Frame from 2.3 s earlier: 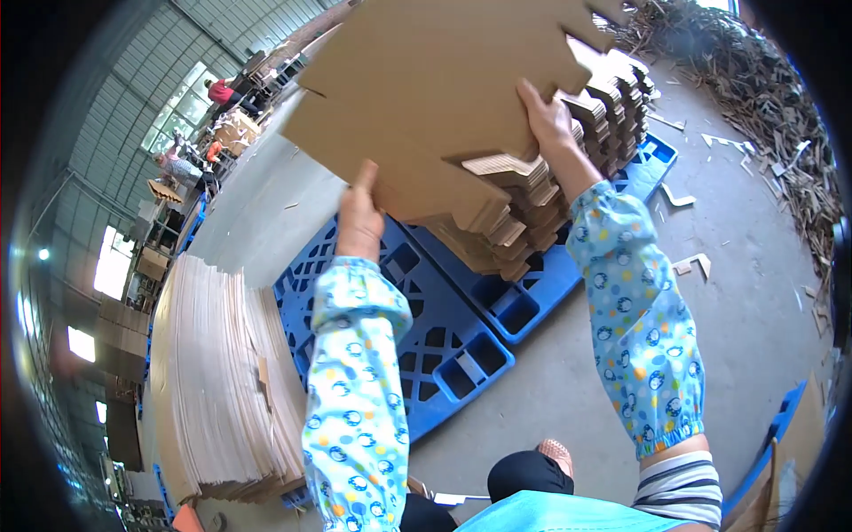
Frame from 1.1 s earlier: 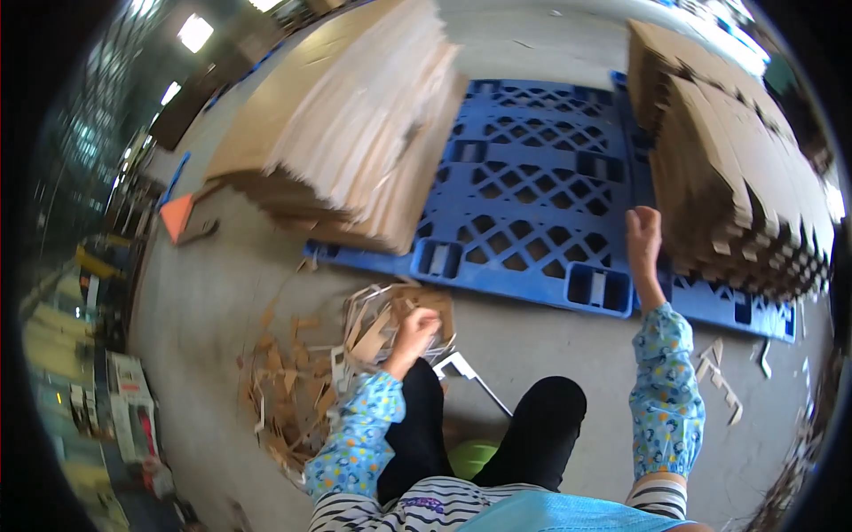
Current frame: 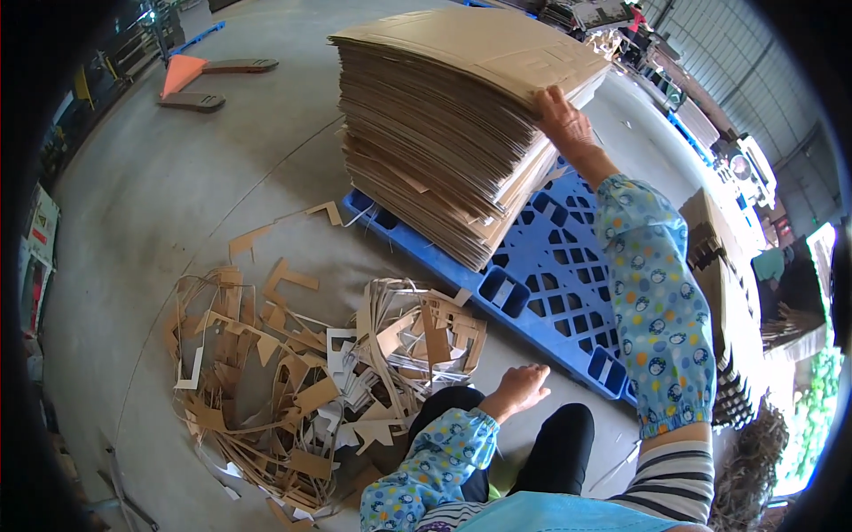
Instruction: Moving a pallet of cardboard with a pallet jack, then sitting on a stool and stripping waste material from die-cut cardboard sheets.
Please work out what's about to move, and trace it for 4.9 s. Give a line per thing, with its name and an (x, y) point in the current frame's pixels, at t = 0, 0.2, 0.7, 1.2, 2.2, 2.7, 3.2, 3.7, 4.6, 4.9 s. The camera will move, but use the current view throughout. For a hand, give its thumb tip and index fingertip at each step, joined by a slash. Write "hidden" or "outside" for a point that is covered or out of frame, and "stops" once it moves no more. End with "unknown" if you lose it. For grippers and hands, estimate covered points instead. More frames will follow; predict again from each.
bundle of large die-cut cardboard sheets: (473, 47) (479, 46) (482, 46) (502, 115) (525, 323) (564, 338) (665, 314) (593, 338) (558, 393) (566, 391)
left hand: (547, 391)/(542, 374) (549, 387)/(544, 371) (554, 388)/(551, 370) (560, 425)/(572, 389) (409, 374)/(380, 330) (463, 323)/(453, 308) (550, 302)/(566, 289) (537, 374)/(543, 378) (563, 352)/(584, 328) (577, 351)/(597, 331)
right hand: (535, 120)/(537, 98) (563, 130)/(565, 108) (565, 97)/(564, 108) (618, 243)/(604, 239) (617, 429)/(606, 418) (680, 413)/(676, 406) (777, 394)/(787, 375) (698, 449)/(719, 430) (678, 477)/(674, 476) (653, 478)/(641, 471)

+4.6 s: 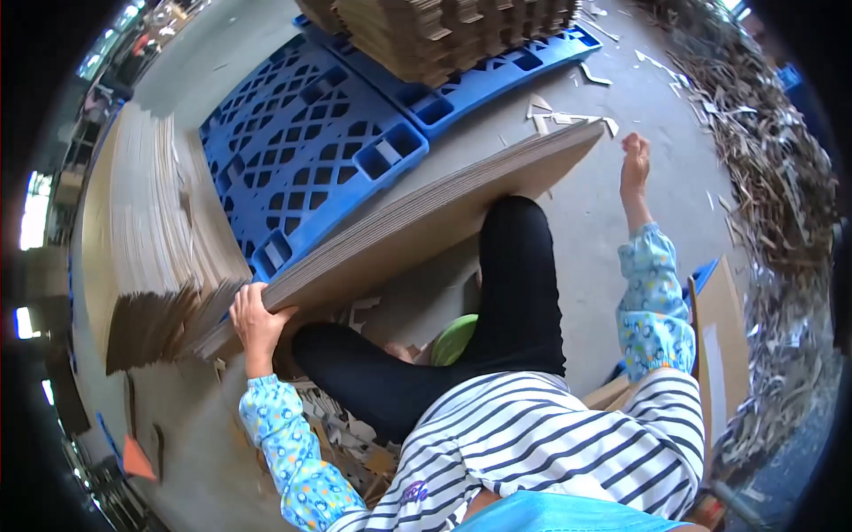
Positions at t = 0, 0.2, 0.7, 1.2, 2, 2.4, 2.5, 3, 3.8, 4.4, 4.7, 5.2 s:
bundle of large die-cut cardboard sheets: (406, 239) (416, 222) (405, 218) (380, 225) (400, 198) (392, 206) (389, 207) (388, 211) (346, 244) (367, 241) stops
bunch of white cardboard waste strips: hidden hidden hidden hidden hidden hidden hidden hidden (437, 177) (485, 206) stops
left hand: (293, 308)/(268, 285) (294, 293)/(272, 269) (312, 269)/(289, 242) (322, 270)/(292, 252) (391, 207)/(356, 187) (391, 183)/(354, 168) (389, 181)/(353, 165) (396, 184)/(355, 169) (406, 186)/(363, 172) (401, 205)/(363, 187) (389, 212)/(356, 190) (382, 226)/(347, 203)
right hand: (624, 135)/(620, 134) (609, 149)/(590, 155) (562, 144)/(544, 143) (518, 144)/(495, 150) (532, 119)/(539, 74) (522, 117)/(532, 90) (522, 122)/(538, 101) (521, 122)/(535, 107) (466, 199)/(461, 173) (527, 116)/(527, 113) (552, 99)/(554, 92) (547, 130)/(544, 127)

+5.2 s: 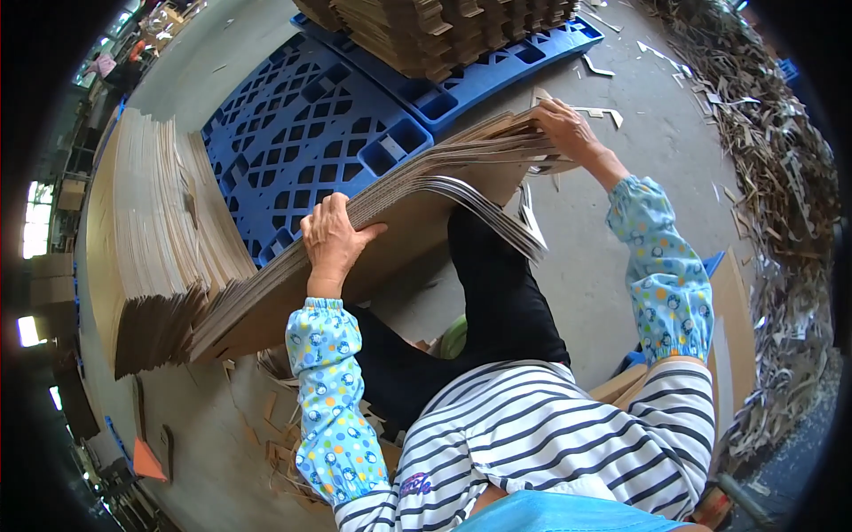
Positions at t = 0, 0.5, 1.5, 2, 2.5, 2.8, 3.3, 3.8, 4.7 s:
bundle of large die-cut cardboard sheets: (373, 239) (378, 239) (376, 235) (377, 233) (363, 251) (365, 245) (385, 225) (386, 220) (361, 258)
bunch of white cardboard waste strips: (486, 210) (486, 210) (482, 191) (475, 194) (475, 194) (475, 194) (503, 143) (513, 141) (447, 210)
left hand: (382, 226)/(347, 204) (366, 235)/(330, 210) (361, 242)/(328, 213) (332, 267)/(304, 242) (283, 318)/(256, 302) (303, 306)/(277, 298) (349, 254)/(317, 242) (353, 237)/(319, 224) (301, 285)/(268, 271)
right hand: (542, 125)/(538, 122) (569, 117)/(569, 113) (485, 213)/(488, 209) (549, 104)/(542, 100) (514, 127)/(499, 132) (539, 93)/(525, 106) (530, 147)/(542, 120) (518, 143)/(527, 115) (495, 258)/(486, 211)

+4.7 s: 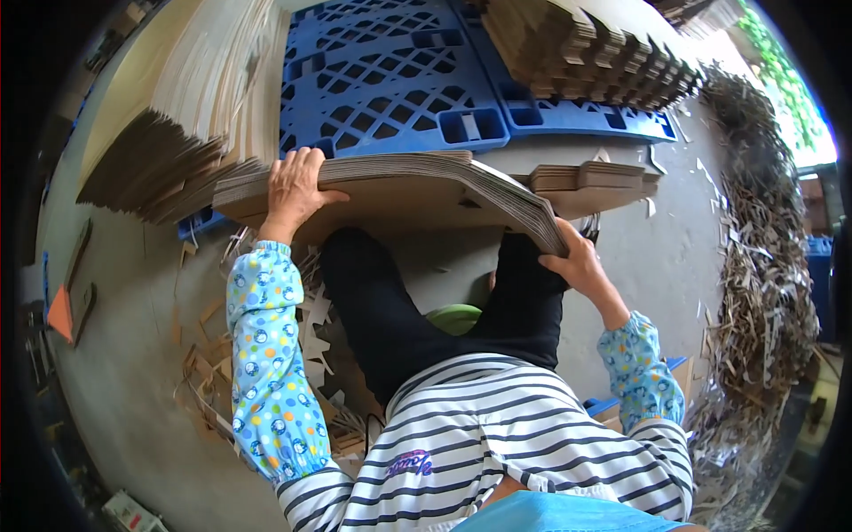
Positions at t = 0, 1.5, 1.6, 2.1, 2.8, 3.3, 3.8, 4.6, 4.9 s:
bundle of large die-cut cardboard sheets: (419, 199) (384, 188) (392, 183) (387, 174) (563, 88) (501, 30) (494, 23) (479, 30) (509, 38)
bunch of white cardboard waste strips: (513, 202) (349, 277) (398, 286) (519, 293) stops
bunch of green-edged cardboard waste strips: hidden hidden (275, 282) (275, 282) (275, 282) (275, 282) (275, 282) (169, 73) (330, 310)
left hand: (342, 194)/(318, 161) (280, 319)/(259, 326) (318, 347)/(299, 338) (344, 215)/(350, 210) (327, 109)/(366, 74) outside outside (162, 31)/outside (358, 334)/(371, 308)
right hand: (543, 262)/(553, 220) (383, 178)/(403, 142) (383, 178)/(402, 141) (391, 141)/(426, 107) (750, 145)/(741, 134) (667, 102)/(644, 86) unknown

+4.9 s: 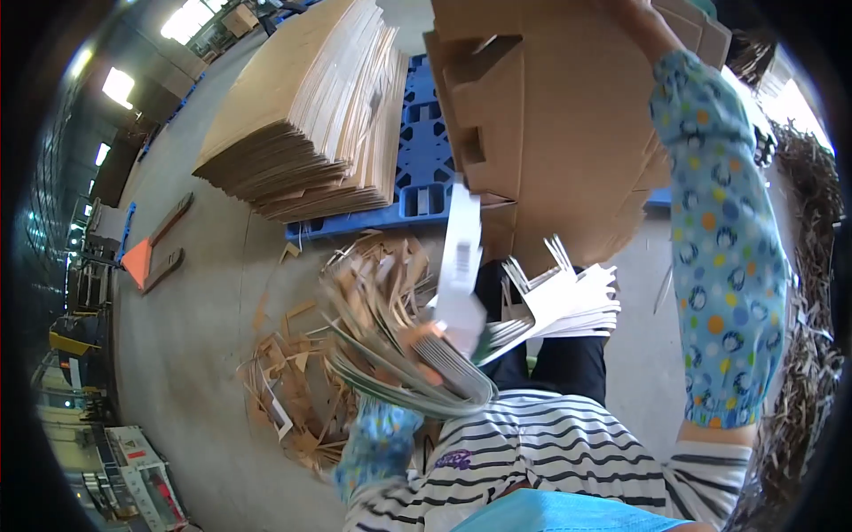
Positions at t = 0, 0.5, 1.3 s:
bundle of large die-cut cardboard sheets: (566, 120) (521, 137) (544, 145)
bunch of green-edged cardboard waste strips: (406, 339) (375, 367) (430, 288)
left hand: (427, 353)/(443, 335) (378, 395)/(367, 397) (433, 83)/(415, 65)

